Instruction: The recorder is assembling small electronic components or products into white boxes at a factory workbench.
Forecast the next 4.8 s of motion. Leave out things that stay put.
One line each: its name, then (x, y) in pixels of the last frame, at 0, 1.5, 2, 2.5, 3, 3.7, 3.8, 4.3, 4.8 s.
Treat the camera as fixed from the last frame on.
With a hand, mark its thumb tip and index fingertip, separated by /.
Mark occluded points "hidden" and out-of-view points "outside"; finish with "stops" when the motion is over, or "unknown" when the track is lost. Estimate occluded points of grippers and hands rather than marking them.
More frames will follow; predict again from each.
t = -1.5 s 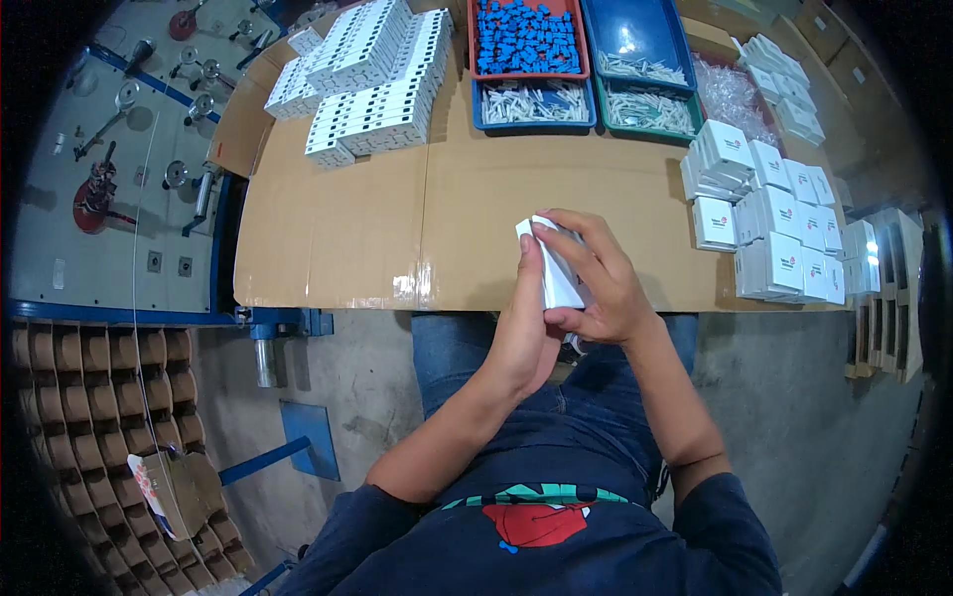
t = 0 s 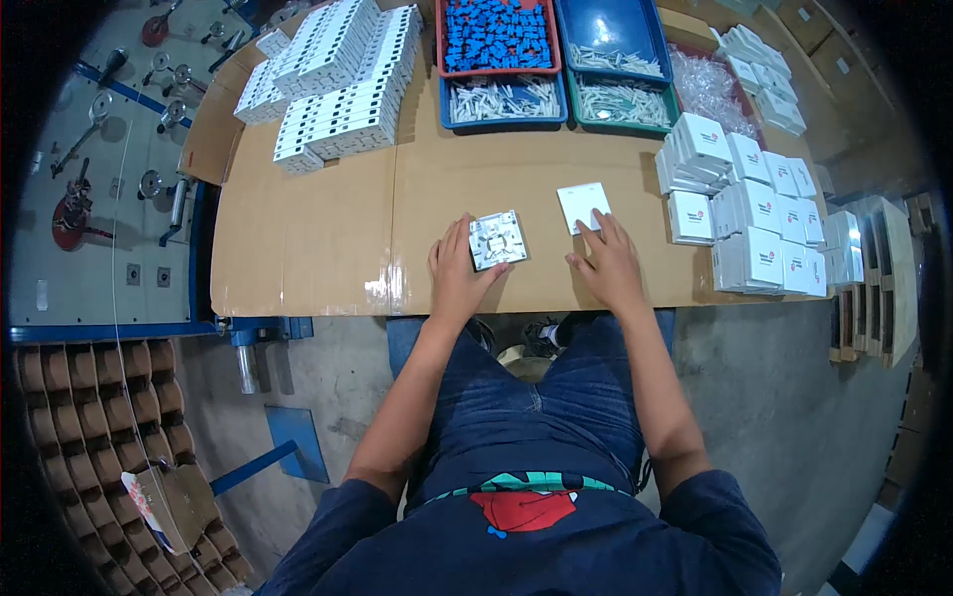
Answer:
white square box lid: (584, 207) (588, 230) stops
small clear plastic bag: hidden hidden hidden (720, 135) (744, 104) (613, 210) (603, 213) (578, 220) (572, 215)
left hand: (502, 268)/(466, 217) (493, 254)/(453, 219) (501, 263)/(457, 225) (502, 262)/(458, 225) (496, 261)/(457, 225) (600, 207)/(595, 198) (588, 207)/(585, 203) (558, 212)/(558, 207) (569, 234)/(561, 221)
right hand: (577, 257)/(581, 224) (755, 123)/(754, 119) (737, 135)/(728, 128) (721, 138)/(721, 133) (741, 95)/(738, 94) (617, 224)/(614, 187) (609, 223)/(606, 189) (603, 214)/(591, 207) (593, 212)/(586, 208)

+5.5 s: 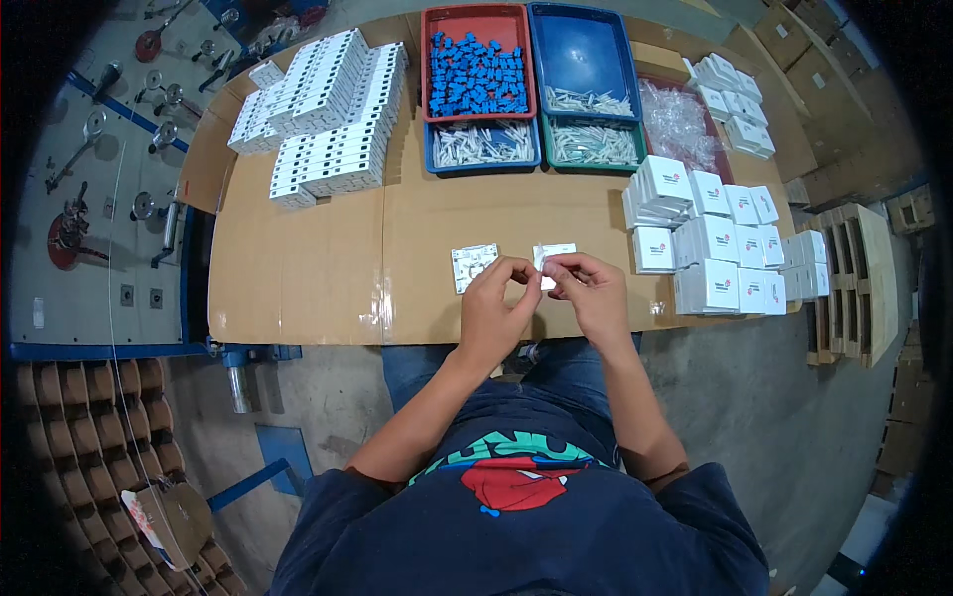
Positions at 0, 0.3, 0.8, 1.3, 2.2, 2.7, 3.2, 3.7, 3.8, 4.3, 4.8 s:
small clear plastic bag: (539, 270) (535, 274) (540, 278) (548, 285) (548, 287) (546, 286) (546, 292) (547, 290) (549, 289) (519, 296) (470, 312)
left hand: (538, 281)/(533, 274) (527, 272)/(520, 273) (539, 285)/(530, 274) (554, 306)/(550, 273) (554, 305)/(554, 273) (552, 301)/(551, 269) (557, 303)/(558, 270) (554, 307)/(554, 277) (552, 310)/(552, 277) (529, 314)/(524, 278) (483, 322)/(477, 293)
right hand: (548, 267)/(544, 264) (556, 280)/(547, 274) (553, 282)/(550, 269) (571, 285)/(558, 274) (573, 303)/(569, 289) (572, 302)/(557, 283) (576, 303)/(559, 289) (582, 296)/(571, 283) (586, 289)/(575, 276) (632, 147)/(624, 136) (590, 153)/(589, 150)

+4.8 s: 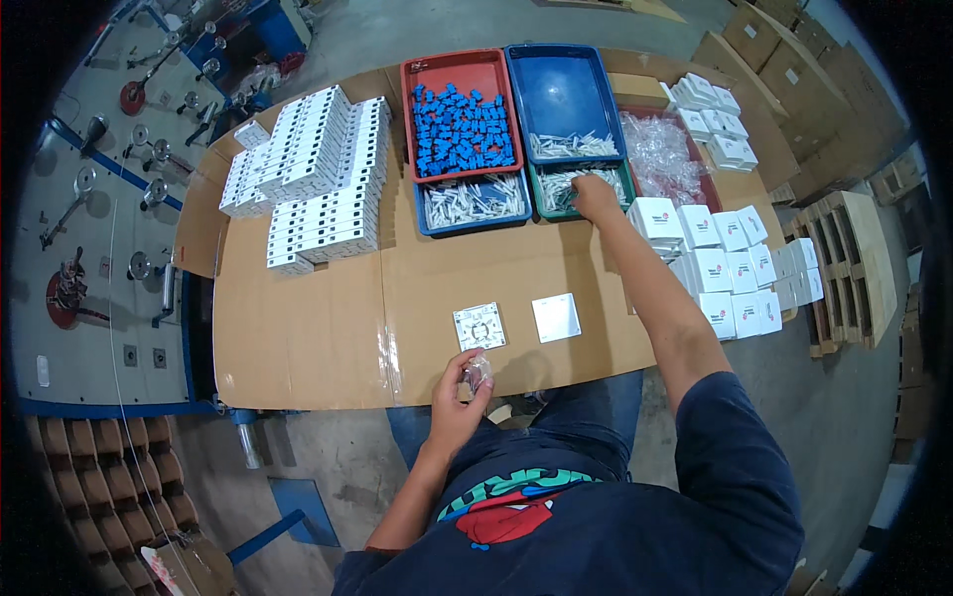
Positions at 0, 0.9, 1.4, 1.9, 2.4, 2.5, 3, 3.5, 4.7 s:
small clear plastic bag: (476, 374) (487, 332) (508, 329) (506, 327) (500, 326) (497, 327) (489, 360) (473, 347) (496, 331)
small screw with white wall plug: hidden (563, 221) (516, 318) hidden hidden hidden hidden hidden hidden
small white fastener: hidden hidden hidden hidden hidden hidden hidden (502, 186) (501, 318)
left hand: (491, 383)/(481, 355) (504, 342)/(488, 311) (520, 341)/(504, 307) (524, 347)/(507, 312) (517, 335)/(496, 304) (515, 335)/(495, 305) (506, 370)/(489, 343) (489, 356)/(471, 330) (512, 337)/(492, 304)
right hand: (577, 195)/(576, 192) (569, 225)/(565, 221) (527, 318)/(526, 310) (528, 328)/(524, 319) (521, 327)/(517, 322) (519, 326)/(515, 320) (517, 198)/(507, 191) (506, 195)/(501, 187) (514, 321)/(510, 319)

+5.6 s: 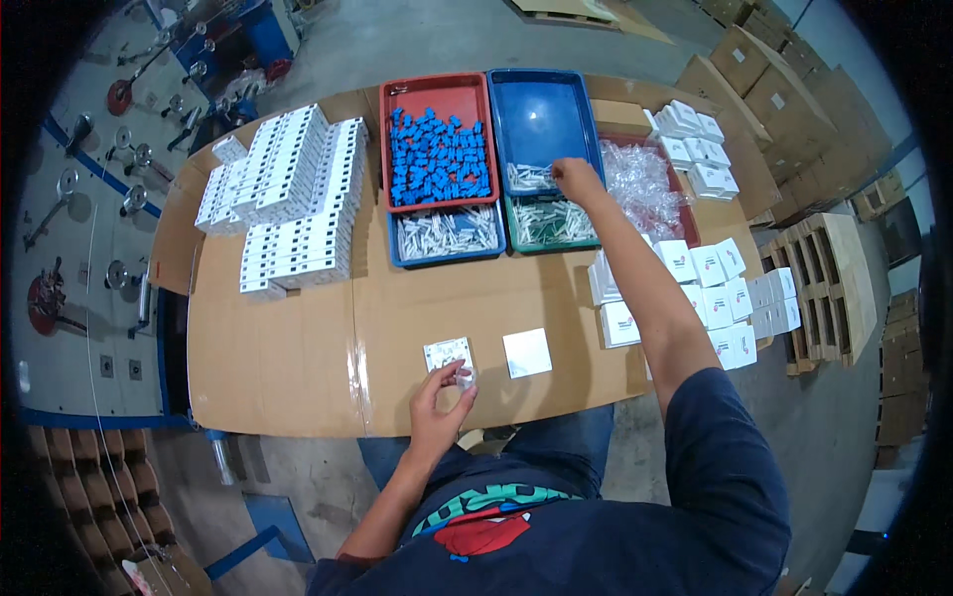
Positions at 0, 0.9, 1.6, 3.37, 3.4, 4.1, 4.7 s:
small clear plastic bag: (463, 375) (465, 363) (481, 354) (459, 372) (459, 371) (472, 359) (470, 364)
small screw with white wall plug: hidden (565, 151) (491, 345) hidden hidden hidden hidden
left hand: (473, 391)/(462, 363) (474, 374)/(462, 347) (499, 361)/(482, 329) (447, 360)/(468, 357) (448, 359)/(468, 356) (454, 341)/(485, 340) (446, 332)/(493, 335)
right hand: (559, 177)/(553, 172) (558, 153)/(557, 148) (504, 346)/(499, 338) (560, 214)/(558, 211) (562, 212)/(560, 208) (491, 320)/(487, 309) (477, 358)/(455, 326)

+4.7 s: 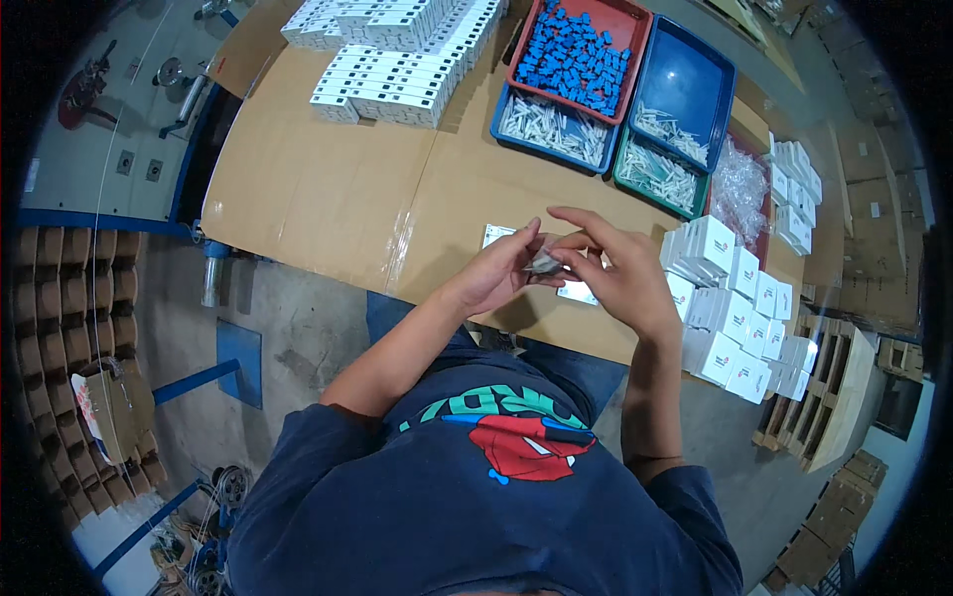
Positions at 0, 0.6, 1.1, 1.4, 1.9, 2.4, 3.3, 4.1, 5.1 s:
small clear plastic bag: (545, 259) (531, 251) (510, 266) (496, 264) (500, 246) (525, 252) (543, 250) (558, 207) (554, 213)
thin white cable tie: hidden hidden hidden hidden (578, 156) (564, 231) hidden hidden hidden
left hand: (530, 217)/(573, 242) (523, 226)/(554, 247) (499, 242)/(528, 258) (482, 244)/(513, 256) (478, 227)/(513, 239) (505, 227)/(548, 246) (533, 238)/(546, 236) (540, 196)/(545, 193) (537, 192)/(545, 186)
right hand: (563, 255)/(556, 213) (556, 245)/(548, 209) (577, 142)/(579, 139) (563, 137)/(566, 137) (576, 156)/(580, 153) (589, 237)/(580, 223) (564, 254)/(570, 243) (590, 206)/(588, 196) (577, 203)/(578, 200)

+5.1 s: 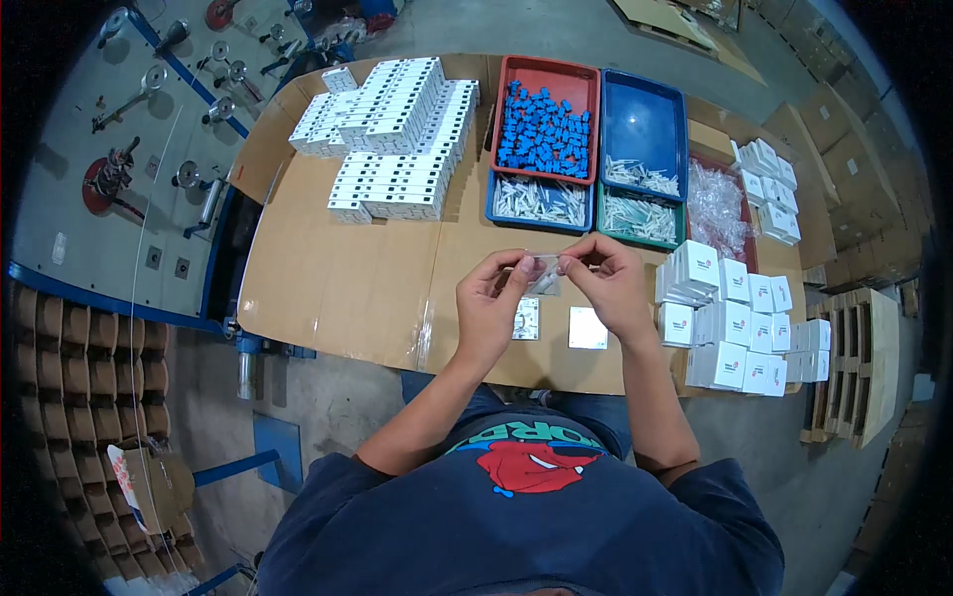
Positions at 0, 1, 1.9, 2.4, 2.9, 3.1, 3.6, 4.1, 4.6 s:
small clear plastic bag: (543, 274) (539, 282) (541, 282) (537, 278) (533, 269) (527, 282) (516, 323) (519, 317) (519, 311)
left hand: (526, 260)/(533, 254) (530, 265)/(530, 258) (536, 263)/(536, 257) (524, 259)/(532, 256) (522, 268)/(517, 245) (514, 285)/(515, 267) (512, 328)/(513, 311) (513, 325)/(515, 315) (509, 316)/(508, 307)
right hand: (560, 262)/(561, 260) (552, 266)/(552, 262) (548, 265)/(549, 264) (549, 264)/(545, 258) (558, 260)/(552, 251) (547, 275)/(541, 271) (536, 325)/(536, 319) (532, 320)/(533, 317) (533, 304)/(532, 300)

